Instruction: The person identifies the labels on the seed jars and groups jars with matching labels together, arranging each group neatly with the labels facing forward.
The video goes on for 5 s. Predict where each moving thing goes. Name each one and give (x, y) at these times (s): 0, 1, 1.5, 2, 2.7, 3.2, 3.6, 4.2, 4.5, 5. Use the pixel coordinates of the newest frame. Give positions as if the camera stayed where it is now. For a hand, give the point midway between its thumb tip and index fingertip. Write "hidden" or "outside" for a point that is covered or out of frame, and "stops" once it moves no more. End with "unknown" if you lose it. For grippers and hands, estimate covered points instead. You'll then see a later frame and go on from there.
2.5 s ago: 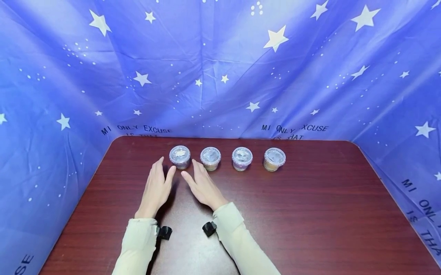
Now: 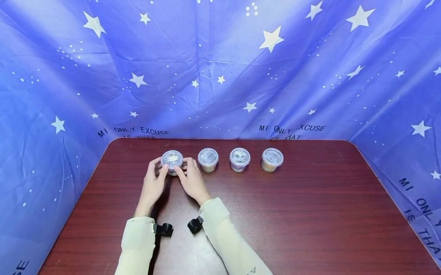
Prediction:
seed jar with purple label: (172, 162) (177, 163) (185, 167) (194, 171) (205, 177) (212, 182) (218, 185) (223, 187) stops
left hand: (167, 162) (170, 163) (179, 166) (188, 169) (199, 171) (207, 175) (212, 177) (216, 178) (219, 177) (220, 179)
right hand: (180, 164) (185, 165) (194, 167) (204, 170) (214, 175) (223, 179) (229, 181) stops

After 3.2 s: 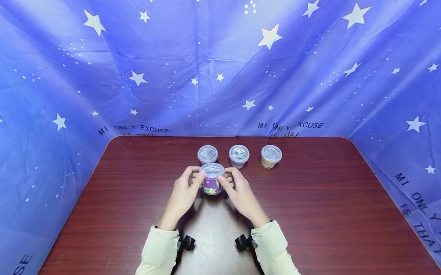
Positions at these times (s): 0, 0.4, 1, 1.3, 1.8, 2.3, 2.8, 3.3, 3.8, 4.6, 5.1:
seed jar with purple label: (212, 179) (218, 181) (223, 184) stops
left hand: (207, 171) (212, 174) (216, 175) (219, 174) stops
right hand: (223, 175) (229, 177) (230, 175) (230, 174) (231, 175) stops

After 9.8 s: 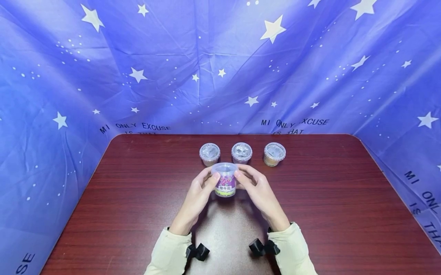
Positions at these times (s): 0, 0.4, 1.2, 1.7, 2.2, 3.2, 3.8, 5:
seed jar with purple label: (225, 180) (227, 182) (209, 180) (195, 176) (187, 177) (183, 180) (177, 178) (177, 178)
left hand: (222, 171) (221, 170) (208, 169) (197, 169) (189, 173) (187, 175) (185, 169) (216, 169)
right hand: (238, 170) (235, 169) (221, 171) (209, 171) (201, 173) (197, 178) (203, 173) (224, 166)

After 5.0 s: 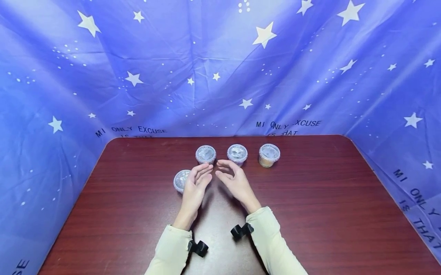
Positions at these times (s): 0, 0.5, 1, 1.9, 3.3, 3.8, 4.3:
seed jar with yellow label: (205, 156) (205, 156) (205, 156) (205, 157) (208, 159) (209, 165) (215, 175)
left hand: (212, 171) (207, 169) (201, 164) (199, 158) (204, 160) (205, 165) (210, 172)
right hand: (219, 167) (220, 166) (219, 163) (216, 159) (217, 158) (220, 163) (226, 167)

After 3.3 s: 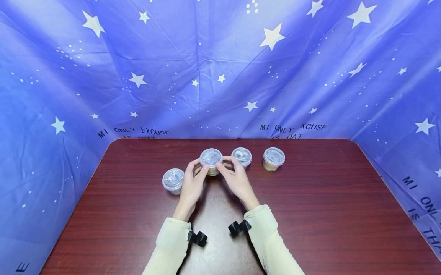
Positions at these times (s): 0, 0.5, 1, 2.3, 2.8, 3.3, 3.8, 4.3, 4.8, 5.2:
seed jar with yellow label: (212, 162) (213, 168) (219, 179) (219, 185) (218, 186) (220, 183) (219, 182) (222, 182) (220, 183) (223, 180)
left hand: (207, 163) (209, 169) (214, 176) (218, 179) (215, 178) (214, 176) stops
right hand: (221, 161) (224, 166) (230, 171) (228, 174) (230, 174) (230, 173) (229, 174) (231, 173) (231, 172) (234, 171)

